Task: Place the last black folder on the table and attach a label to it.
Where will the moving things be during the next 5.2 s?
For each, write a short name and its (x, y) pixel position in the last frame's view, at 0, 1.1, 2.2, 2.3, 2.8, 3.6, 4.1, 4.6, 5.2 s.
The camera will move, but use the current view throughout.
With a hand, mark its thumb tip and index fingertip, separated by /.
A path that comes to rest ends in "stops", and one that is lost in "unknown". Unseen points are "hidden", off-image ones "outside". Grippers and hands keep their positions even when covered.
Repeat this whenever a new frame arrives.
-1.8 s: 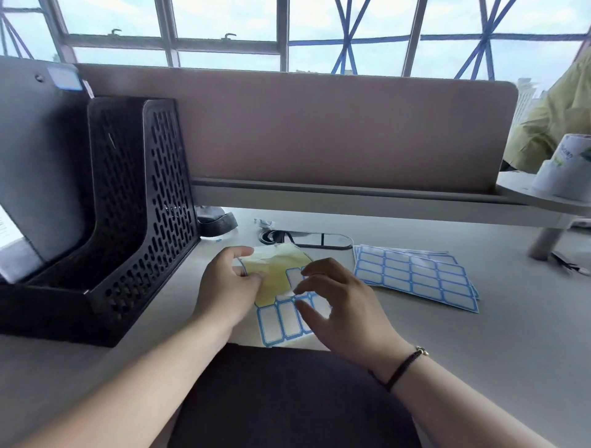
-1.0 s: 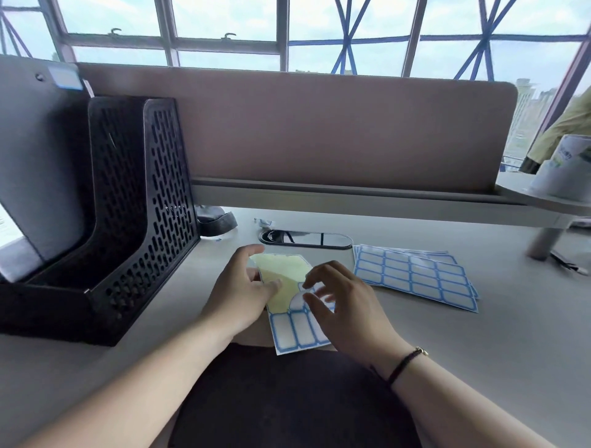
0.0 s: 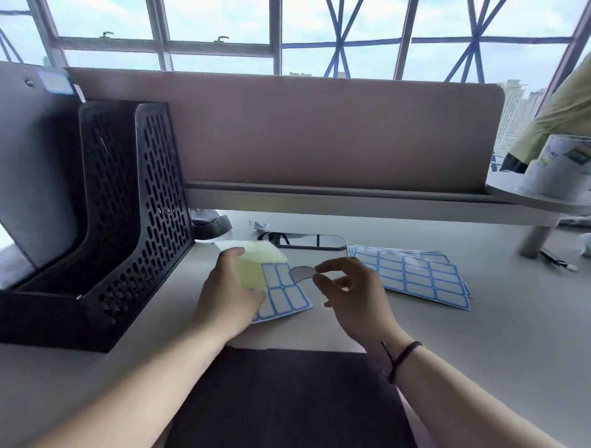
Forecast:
blue-bordered white label: (303, 273) (359, 333) (365, 366) (364, 366) (364, 367) (361, 368) (371, 376) stops
left hand: (263, 289)/(243, 247) (353, 326)/(354, 303) (364, 355)/(362, 328) (364, 355)/(362, 329) (363, 361)/(358, 332) (353, 368)/(351, 342) outside/(363, 356) outside/(363, 346) outside/(366, 346)
right hand: (315, 273)/(313, 272) (369, 334)/(371, 335) (373, 363)/(382, 332) (374, 363)/(381, 332) (375, 362)/(379, 327) (373, 366)/(379, 334) (381, 412)/(363, 354) (401, 414)/(381, 349) (392, 407)/(379, 339)

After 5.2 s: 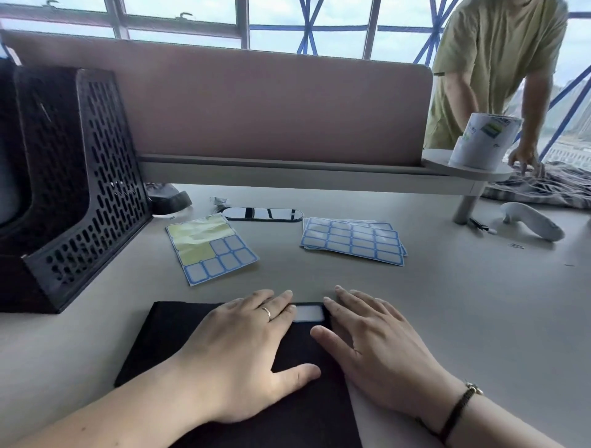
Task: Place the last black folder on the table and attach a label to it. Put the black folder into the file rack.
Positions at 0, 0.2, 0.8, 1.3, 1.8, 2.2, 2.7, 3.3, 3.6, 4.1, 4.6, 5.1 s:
blue-bordered white label: (307, 313) (307, 313) (307, 313) (307, 313) (307, 313) (302, 328) (247, 320) outside outside outside outside outside
black folder: (248, 379) (248, 379) (248, 379) (248, 379) (248, 379) (237, 411) (188, 390) outside outside outside outside outside
left hand: (324, 364)/(305, 291) (320, 365)/(297, 335) (323, 357)/(308, 296) (317, 356)/(289, 295) (220, 366)/(205, 288) (173, 406)/(146, 325) (50, 422)/(66, 321) outside outside outside outside outside
right hand: (318, 331)/(318, 287) (309, 344)/(298, 302) (308, 334)/(298, 293) (313, 327)/(319, 293) (312, 365)/(311, 310) outside/(244, 380) outside/(171, 365) outside outside outside outside outside

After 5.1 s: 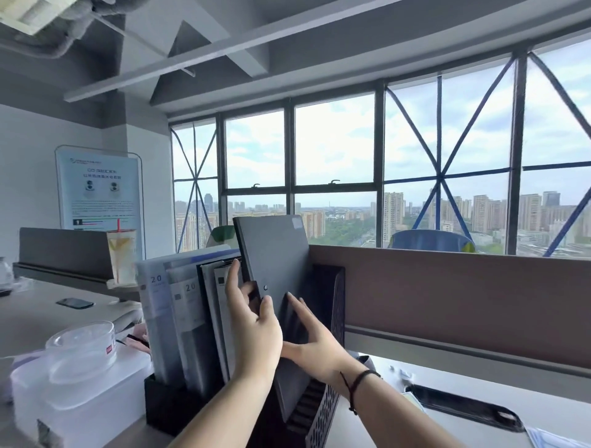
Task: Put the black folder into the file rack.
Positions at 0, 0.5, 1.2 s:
blue-bordered white label: (297, 223) (304, 256) (307, 262)
black folder: (279, 309) (281, 328) (286, 338)
left hand: (263, 297)/(239, 261) (266, 347)/(238, 299) (281, 402)/(269, 336)
right hand: (265, 348)/(285, 291) (262, 403)/(284, 328) (277, 428)/(286, 379)

